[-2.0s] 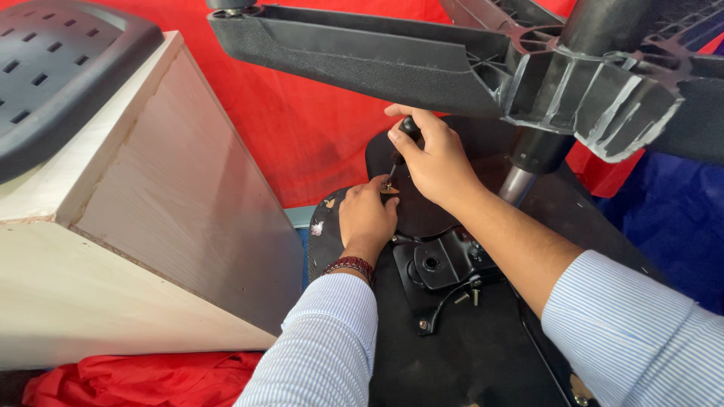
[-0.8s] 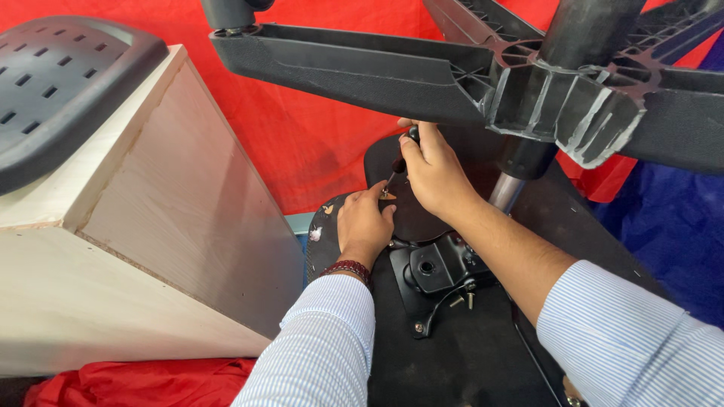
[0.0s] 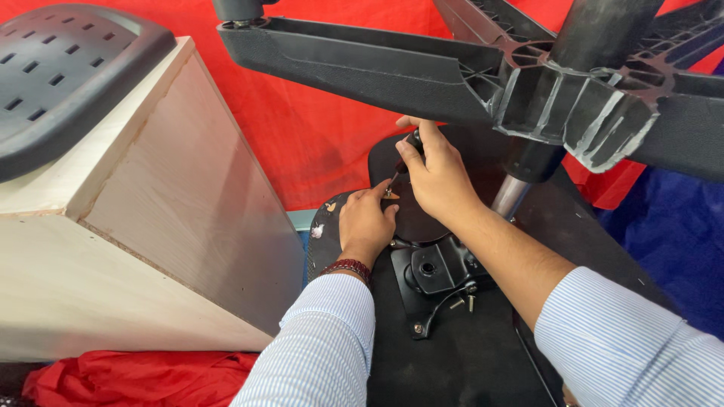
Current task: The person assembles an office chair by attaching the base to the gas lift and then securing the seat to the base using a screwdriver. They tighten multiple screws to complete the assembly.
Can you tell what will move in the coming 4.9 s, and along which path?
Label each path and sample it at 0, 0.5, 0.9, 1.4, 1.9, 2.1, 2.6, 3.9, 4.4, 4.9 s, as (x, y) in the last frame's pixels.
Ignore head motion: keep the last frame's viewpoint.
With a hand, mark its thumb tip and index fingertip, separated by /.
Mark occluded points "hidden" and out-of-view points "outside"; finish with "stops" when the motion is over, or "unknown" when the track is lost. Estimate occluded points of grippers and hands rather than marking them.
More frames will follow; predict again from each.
right hand: (403, 150)/(404, 131) (403, 138)/(406, 120) (405, 134)/(403, 124) (407, 127)/(403, 121) (406, 130)/(406, 133) (399, 131)/(399, 120) (401, 129)/(395, 122) (410, 132)/(405, 111) (398, 141)/(394, 114) (395, 138)/(388, 124)

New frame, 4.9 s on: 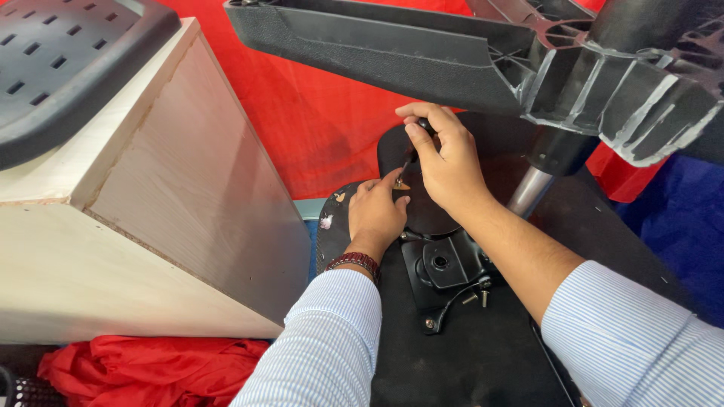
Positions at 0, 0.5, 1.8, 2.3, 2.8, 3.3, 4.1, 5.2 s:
black-handled screwdriver: (413, 153) (411, 152) (412, 151) (411, 157) (415, 153) (419, 148) (414, 146) (391, 111)
right hand: (410, 128)/(403, 113) (407, 129)/(402, 117) (412, 129)/(407, 115) (404, 132)/(398, 119) (416, 120)/(410, 118) (425, 111)/(421, 103) (413, 110)/(417, 115) (538, 244)/(520, 236)

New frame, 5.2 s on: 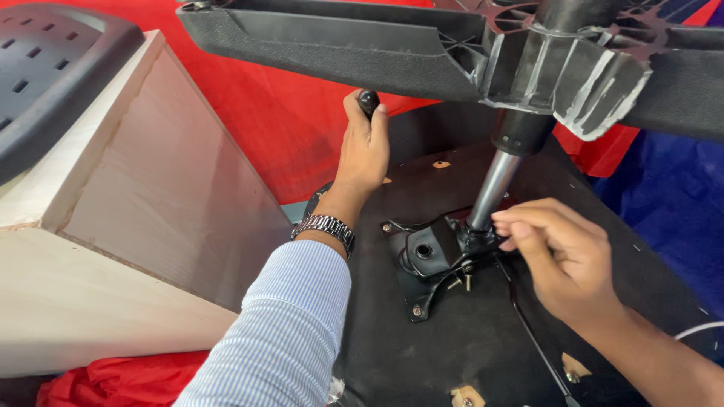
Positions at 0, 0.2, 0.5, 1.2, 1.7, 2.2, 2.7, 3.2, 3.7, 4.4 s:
black-handled screwdriver: (369, 106) (368, 106) (361, 101) (368, 116) (378, 117) (383, 123) (364, 116) (382, 122) (376, 127) hidden
left hand: (382, 105)/(367, 93) (382, 91)/(382, 105) (377, 80)/(377, 95) (378, 87)/(388, 118) (398, 88)/(394, 115) (361, 81)/(393, 121) (378, 88)/(380, 112) (365, 84)/(390, 120) (395, 94)/(390, 123) (386, 96)/(401, 124)
right hand: (516, 223)/(498, 217) (548, 192)/(539, 182) (505, 210)/(491, 189) (475, 222)/(472, 206) stops

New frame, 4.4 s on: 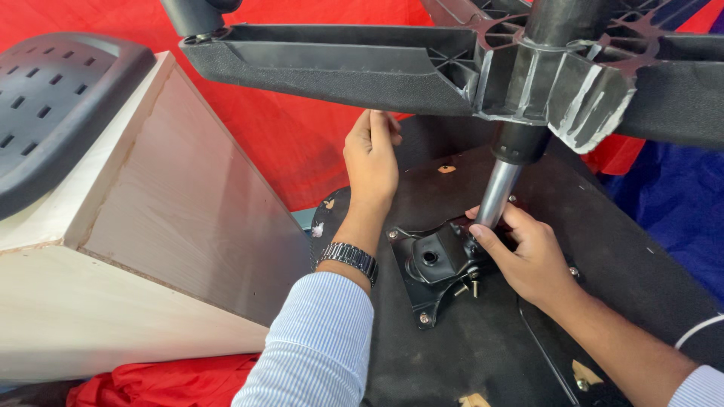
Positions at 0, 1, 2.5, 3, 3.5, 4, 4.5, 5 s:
black-handled screwdriver: hidden (374, 138) (370, 157) (362, 153) (372, 150) (380, 143) stops
left hand: (381, 104)/(398, 131) (406, 122)/(396, 117) (407, 153)/(379, 154) (400, 144)/(369, 148) (410, 145)/(374, 144) (413, 150)/(379, 141) (401, 147)/(373, 129) (402, 137)/(393, 138)

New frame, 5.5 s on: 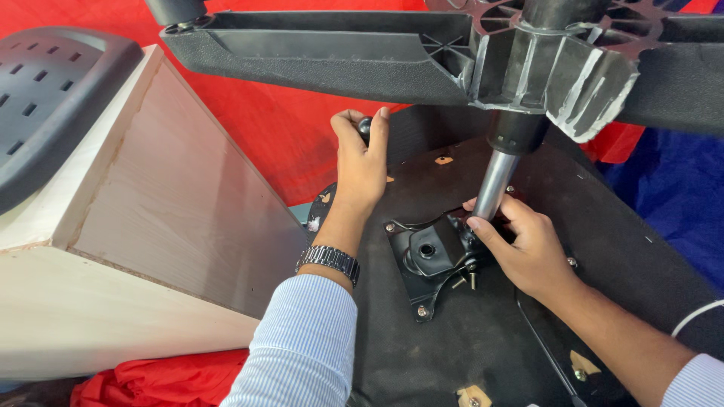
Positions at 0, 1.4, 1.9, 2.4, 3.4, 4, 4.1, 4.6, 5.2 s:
black-handled screwdriver: (365, 130) (385, 128) (379, 127) (373, 126) hidden (355, 124) (357, 125) (362, 117) (366, 120)
left hand: (382, 114)/(366, 123) (377, 103)/(385, 109) (366, 97)/(386, 122) (391, 105)/(379, 108) (380, 101)/(393, 111) (371, 108)/(352, 109) (371, 112)/(358, 112) (370, 109)/(371, 99) (379, 103)/(377, 108)

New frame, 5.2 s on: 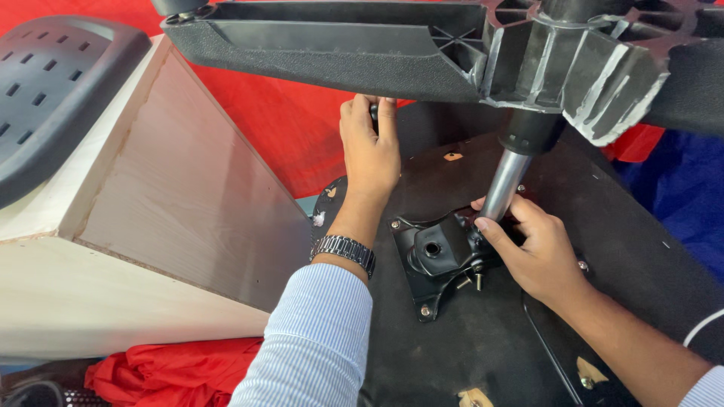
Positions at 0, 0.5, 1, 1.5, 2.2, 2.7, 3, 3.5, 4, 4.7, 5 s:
black-handled screwdriver: (374, 115) (371, 115) (386, 142) (366, 117) (360, 110) (368, 121) (368, 112) (368, 113) (363, 113) (370, 113) (364, 116)
left hand: (388, 98)/(386, 103) (389, 97)/(382, 102) (377, 103)/(388, 124) (381, 97)/(368, 104) (371, 99)/(370, 98) (381, 101)/(384, 100) (369, 106)/(384, 103) (381, 97)/(377, 100) (375, 95)/(375, 95) (382, 92)/(383, 98) (373, 98)/(377, 105)

